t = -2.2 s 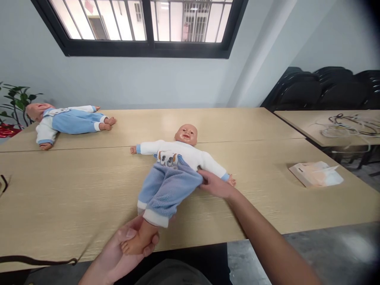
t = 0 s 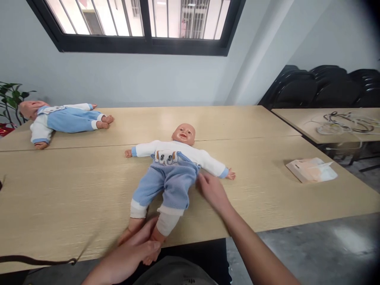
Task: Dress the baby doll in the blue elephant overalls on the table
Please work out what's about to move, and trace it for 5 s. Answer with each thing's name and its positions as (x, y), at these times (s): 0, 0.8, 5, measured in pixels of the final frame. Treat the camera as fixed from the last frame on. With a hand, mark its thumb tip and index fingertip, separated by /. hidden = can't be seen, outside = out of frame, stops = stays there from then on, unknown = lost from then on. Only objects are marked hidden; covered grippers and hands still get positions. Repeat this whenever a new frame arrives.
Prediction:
baby doll in white shirt: (173, 166) (175, 167) (185, 161)
blue elephant overalls: (168, 177) (172, 177) (182, 168)
left hand: (157, 240)/(165, 220) (152, 219)/(150, 200) (188, 214)/(182, 215)
right hand: (197, 173)/(197, 185) (180, 197)/(175, 197) (192, 179)/(202, 167)

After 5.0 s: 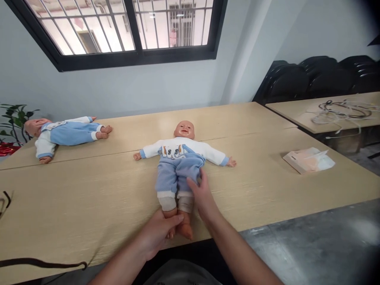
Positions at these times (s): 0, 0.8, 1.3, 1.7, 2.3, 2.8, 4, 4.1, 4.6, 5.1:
baby doll in white shirt: (180, 162) (181, 161) (186, 165) (191, 168) (185, 162) stops
left hand: (185, 213)/(181, 215) (151, 178)/(150, 172) (163, 151)/(161, 150) (158, 152)/(158, 152) (151, 148)/(150, 149) (153, 148)/(151, 148) (153, 148)/(153, 148) (154, 149)/(154, 147) (157, 148)/(156, 149) (157, 153)/(155, 151)
right hand: (188, 179)/(197, 167) (204, 177)/(207, 168) (160, 140)/(156, 139) (155, 150)/(148, 149) (169, 140)/(157, 141) (174, 140)/(162, 141) (174, 134)/(169, 127) (174, 134)/(169, 126) (169, 134)/(168, 125) (171, 136)/(162, 130)

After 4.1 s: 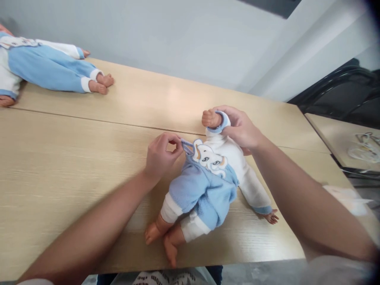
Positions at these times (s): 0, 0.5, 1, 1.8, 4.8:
baby doll in white shirt: (213, 173) (211, 172) (214, 175) (209, 177) (204, 176)
blue elephant overalls: (205, 184) (204, 184) (206, 188) (201, 190) (197, 189)
left hand: (178, 142)/(179, 140) (180, 139)/(177, 139) (180, 149)/(181, 148) (174, 141)/(173, 137) (161, 146)/(157, 152)
right hand: (216, 131)/(211, 115) (211, 130)/(211, 114) (212, 134)/(200, 118) (198, 152)/(181, 148) (199, 144)/(198, 141)

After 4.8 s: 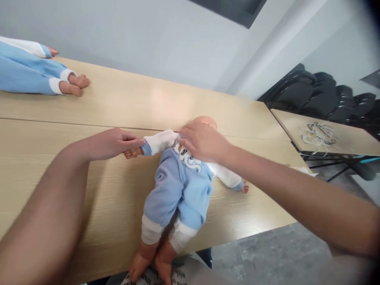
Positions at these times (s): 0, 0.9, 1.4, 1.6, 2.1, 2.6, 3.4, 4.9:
baby doll in white shirt: (188, 168) (191, 170) (193, 171) (194, 172) (191, 170) (191, 170) (188, 171) (201, 175)
blue elephant overalls: (183, 180) (186, 180) (186, 182) (187, 183) (186, 185) (189, 185) (202, 187) (202, 186)
right hand: (180, 139)/(180, 137) (175, 206)/(169, 191) (184, 203)/(166, 194) (182, 177)/(170, 163) (184, 162)/(177, 148) (205, 163)/(197, 151) (245, 191)/(247, 183) (261, 186)/(262, 180)

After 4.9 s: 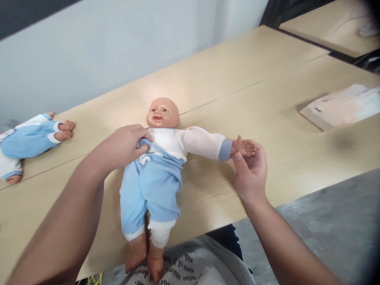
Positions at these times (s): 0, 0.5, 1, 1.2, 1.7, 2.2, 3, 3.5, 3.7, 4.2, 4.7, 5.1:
blue elephant overalls: (152, 177) (151, 177) (150, 176) (148, 177) (147, 179) (148, 181) (148, 188) (156, 189) (157, 189) (153, 178) (152, 179) (154, 176)
left hand: (147, 146)/(152, 143) (148, 141)/(148, 133) (149, 146)/(155, 143) (151, 147)/(157, 147) (147, 135)/(147, 140) (149, 150)/(148, 149) (166, 162)/(159, 154) (166, 180)/(161, 175) (164, 182)/(159, 182) (139, 148)/(125, 138) (140, 146)/(126, 137) (132, 144)/(117, 136)
right hand: (235, 152)/(241, 142) (228, 140)/(233, 127) (198, 152)/(215, 124) (179, 146)/(175, 117) (159, 152)/(156, 148) (166, 146)/(162, 146) (184, 141)/(188, 142) (184, 128)/(188, 129) (181, 125)/(183, 125) (185, 137)/(184, 137) (183, 145)/(183, 146) (192, 144)/(192, 139)

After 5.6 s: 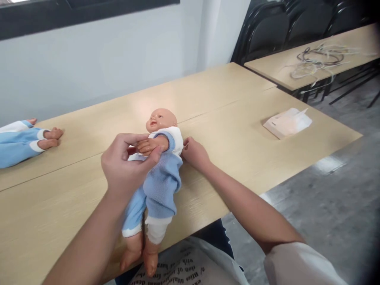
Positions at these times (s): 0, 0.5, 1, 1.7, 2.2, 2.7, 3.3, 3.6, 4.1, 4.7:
baby doll in white shirt: (158, 165) (159, 164) (162, 162) (161, 166) (162, 163) (159, 166) (156, 171) (155, 173) (159, 168) (159, 168)
blue elephant overalls: (154, 180) (157, 176) (158, 172) (160, 173) (159, 176) (158, 178) (157, 181) (155, 184) (163, 171) (162, 173)
left hand: (157, 145)/(145, 137) (161, 144)/(151, 137) (200, 158)/(195, 155) (178, 262)/(181, 251) (178, 253)/(181, 246) (134, 236)/(134, 229) (130, 242)/(135, 245) (142, 230)/(145, 230) (185, 246)/(186, 243) (189, 253)/(190, 237)
right hand: (184, 148)/(185, 146) (186, 148)/(188, 152) (178, 216)/(177, 212) (185, 204)/(183, 207) (182, 234)/(176, 237) outside/(153, 270) (146, 265)/(141, 261) (184, 198)/(177, 192) (185, 154)/(187, 153) (190, 158)/(187, 149)

